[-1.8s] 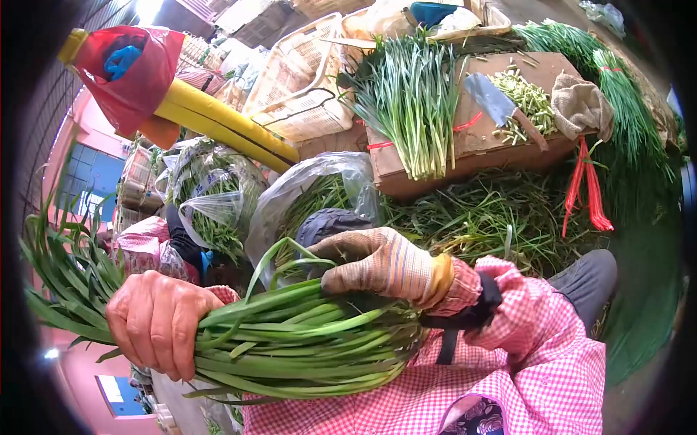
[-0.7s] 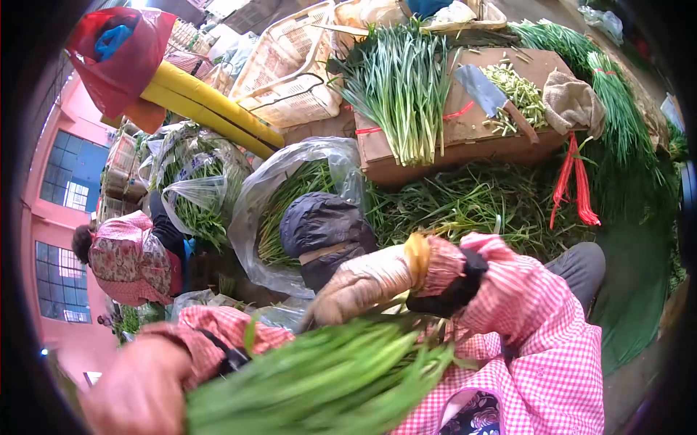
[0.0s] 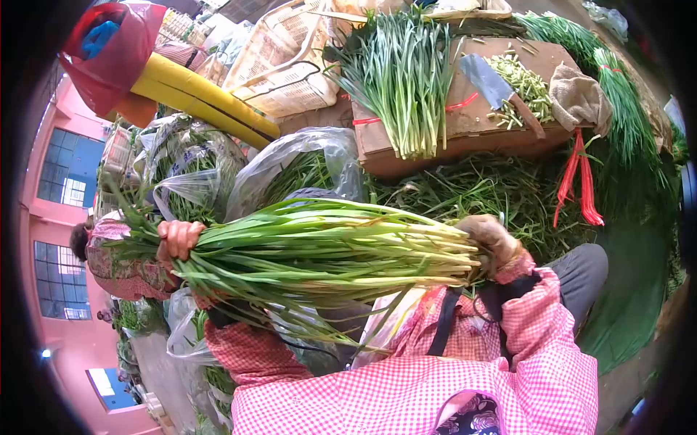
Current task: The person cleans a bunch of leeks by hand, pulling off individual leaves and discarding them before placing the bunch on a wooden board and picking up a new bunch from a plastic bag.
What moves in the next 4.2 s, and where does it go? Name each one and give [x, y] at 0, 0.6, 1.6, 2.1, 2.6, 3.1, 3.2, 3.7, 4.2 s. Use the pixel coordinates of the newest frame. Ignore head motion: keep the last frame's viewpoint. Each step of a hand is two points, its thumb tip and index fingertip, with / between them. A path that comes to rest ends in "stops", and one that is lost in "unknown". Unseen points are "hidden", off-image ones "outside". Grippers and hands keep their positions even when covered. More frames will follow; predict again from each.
bunch of green leeks: [305, 248] [295, 240] [309, 232] [310, 227] [307, 228] [321, 222] [322, 219] [314, 228] [314, 228]
left hand: [166, 238]/[162, 237] [186, 253]/[188, 252] [216, 253]/[219, 250] [223, 267]/[227, 264] [219, 271]/[221, 266] [236, 269]/[236, 265] [238, 269]/[239, 264] [229, 279]/[228, 276] [223, 280]/[222, 275]
right hand: [470, 226]/[451, 236] [534, 244]/[534, 227] [502, 157]/[480, 152] [397, 218]/[399, 206] [355, 234]/[347, 237] [511, 220]/[505, 205] [502, 237]/[509, 208] [345, 249]/[375, 224] [455, 184]/[456, 188]

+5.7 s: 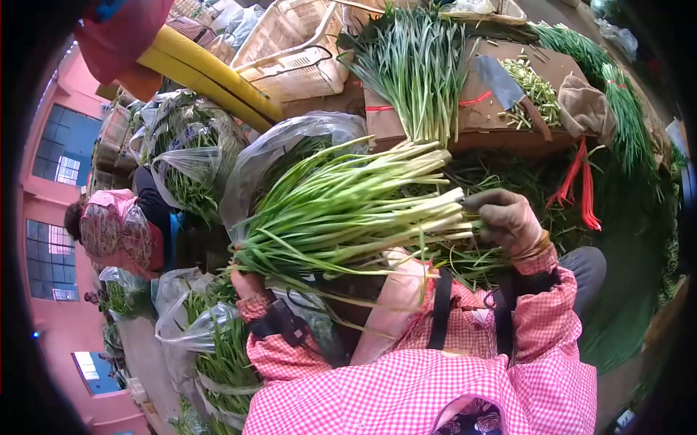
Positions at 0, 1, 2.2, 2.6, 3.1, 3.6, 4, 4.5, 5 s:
bunch of green leeks: [332, 214] [326, 202] [324, 198] [324, 200] [324, 203] [324, 204] [324, 203] [324, 203] [318, 206]
left hand: [244, 252]/[248, 248] [249, 257]/[253, 246] [262, 258]/[258, 248] [256, 258]/[257, 248] [252, 260]/[256, 246] [256, 260]/[253, 250] [253, 257]/[255, 246] [244, 262]/[247, 248] [238, 259]/[240, 247]
right hand: [487, 214]/[473, 203] [423, 207]/[418, 196] [355, 277]/[367, 254] [545, 243]/[548, 250] [373, 292]/[374, 254] [344, 283]/[343, 263] [459, 257]/[460, 242] [478, 259]/[475, 256] [347, 301]/[338, 296]

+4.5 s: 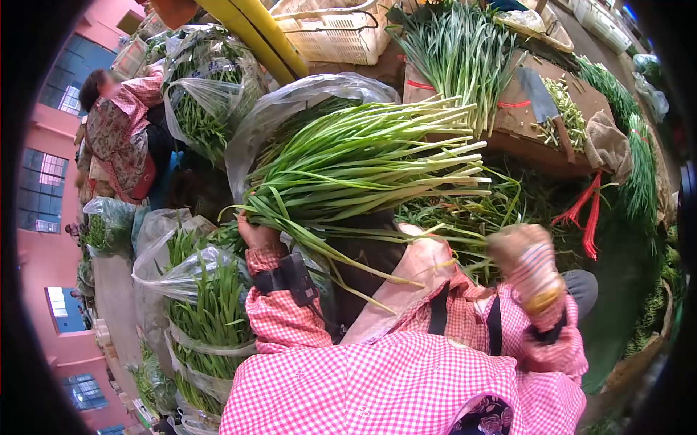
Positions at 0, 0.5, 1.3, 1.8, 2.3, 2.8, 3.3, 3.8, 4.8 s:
bunch of green leeks: [346, 163] [339, 164] [341, 167] [348, 167] [344, 177] [354, 171] [362, 169] [352, 164] [348, 178]
left hand: [246, 208]/[253, 194] [240, 203]/[246, 191] [237, 201]/[246, 191] [244, 199]/[254, 188] [244, 197]/[248, 185] [248, 202]/[249, 186] [260, 191]/[266, 173] [299, 146]/[308, 129] [246, 204]/[249, 189]
right hand: [499, 250]/[497, 247] [364, 267]/[356, 260] [424, 258]/[411, 243] [414, 233]/[414, 214] [499, 281]/[497, 260] [394, 248]/[388, 237] [486, 217]/[489, 199] [549, 236]/[547, 226] [417, 224]/[412, 201]

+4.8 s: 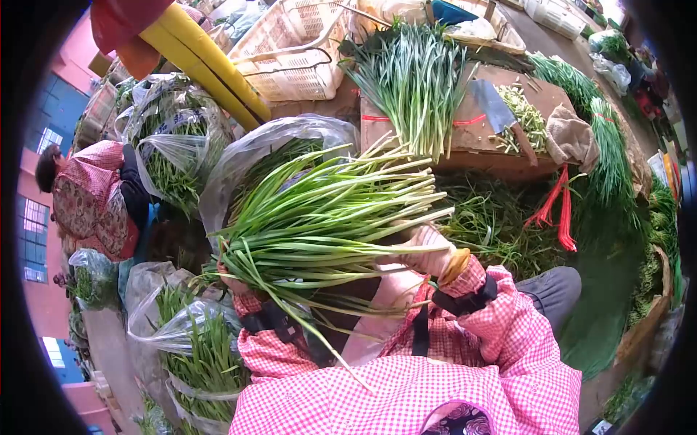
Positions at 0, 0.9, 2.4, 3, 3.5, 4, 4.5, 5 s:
bunch of green leeks: [316, 221] [318, 227] [309, 249] [305, 246] [308, 249] [304, 258] [308, 260] [296, 275]
left hand: [224, 256]/[225, 242] [220, 255]/[224, 242] [211, 257]/[214, 252] [210, 253]/[212, 254] [203, 252]/[203, 262] [196, 250]/[197, 267] [195, 243]/[195, 264] [189, 240]/[190, 265]
right hand: [383, 260]/[376, 238] [379, 308]/[380, 296] [381, 285]/[375, 270] [379, 235]/[394, 204] [382, 216]/[371, 190] [400, 227]/[392, 222] [477, 221]/[474, 210] [383, 234]/[376, 224]

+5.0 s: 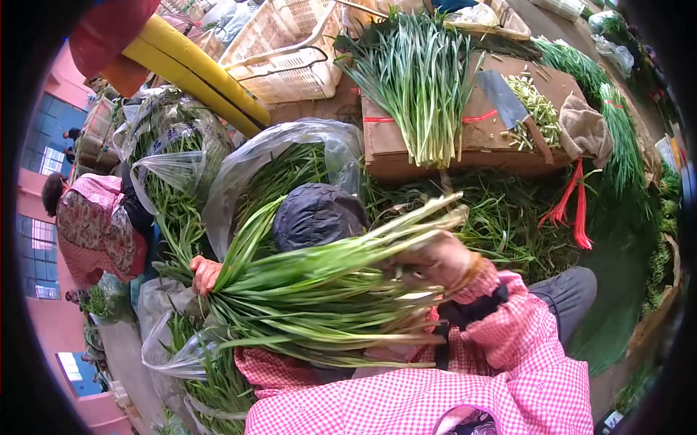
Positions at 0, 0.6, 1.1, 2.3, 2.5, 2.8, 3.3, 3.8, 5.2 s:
bunch of green leeks: [305, 296] [312, 295] [312, 304] [321, 311] [323, 311] [322, 313] [326, 314] [318, 312] [308, 311]
single long leek leaf: hidden hidden hidden [410, 262] [454, 229] [462, 220] hidden hidden hidden
left hand: [192, 269]/[196, 294] [190, 271]/[189, 275] [180, 286]/[177, 284] [196, 290]/[194, 283] [199, 284]/[201, 278] [200, 290]/[200, 281] [202, 288]/[202, 277] [200, 294]/[197, 276] [196, 296]/[191, 278]
right hand: [393, 265]/[384, 253] [444, 225]/[438, 200] [511, 220]/[503, 217] [468, 279]/[458, 276] [514, 226]/[510, 229] [509, 227]/[509, 211] [468, 258]/[470, 252] [357, 235]/[364, 231] [378, 293]/[390, 292]

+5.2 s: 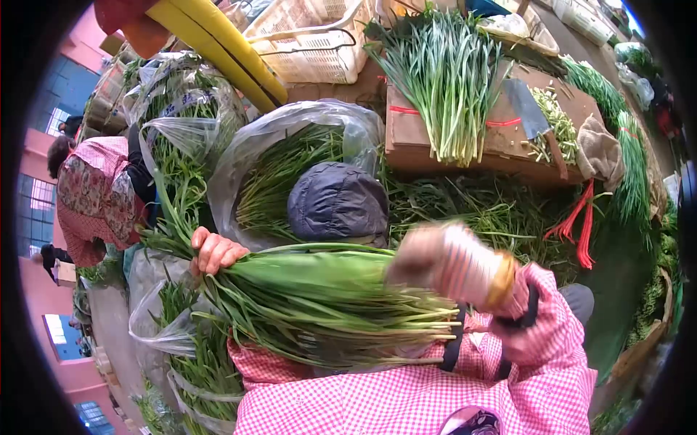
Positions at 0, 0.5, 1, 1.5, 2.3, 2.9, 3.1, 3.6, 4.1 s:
bunch of green leeks: [316, 296] [318, 299] [318, 291] [314, 302] [267, 308] [281, 305] [275, 306] [278, 302] [313, 294]
left hand: [196, 268]/[193, 248] [198, 269]/[196, 248] [199, 267]/[197, 250] [200, 270]/[197, 253] [198, 269]/[197, 254] [205, 264]/[201, 253] [202, 265]/[198, 251] [199, 267]/[195, 255] [206, 269]/[206, 255]
right hand: [402, 283]/[412, 283] [446, 236]/[422, 217] [494, 183]/[476, 163] [407, 241]/[411, 235] [343, 275]/[327, 261] [440, 235]/[444, 211] [395, 268]/[383, 242] [414, 210]/[404, 199] [406, 264]/[403, 240]

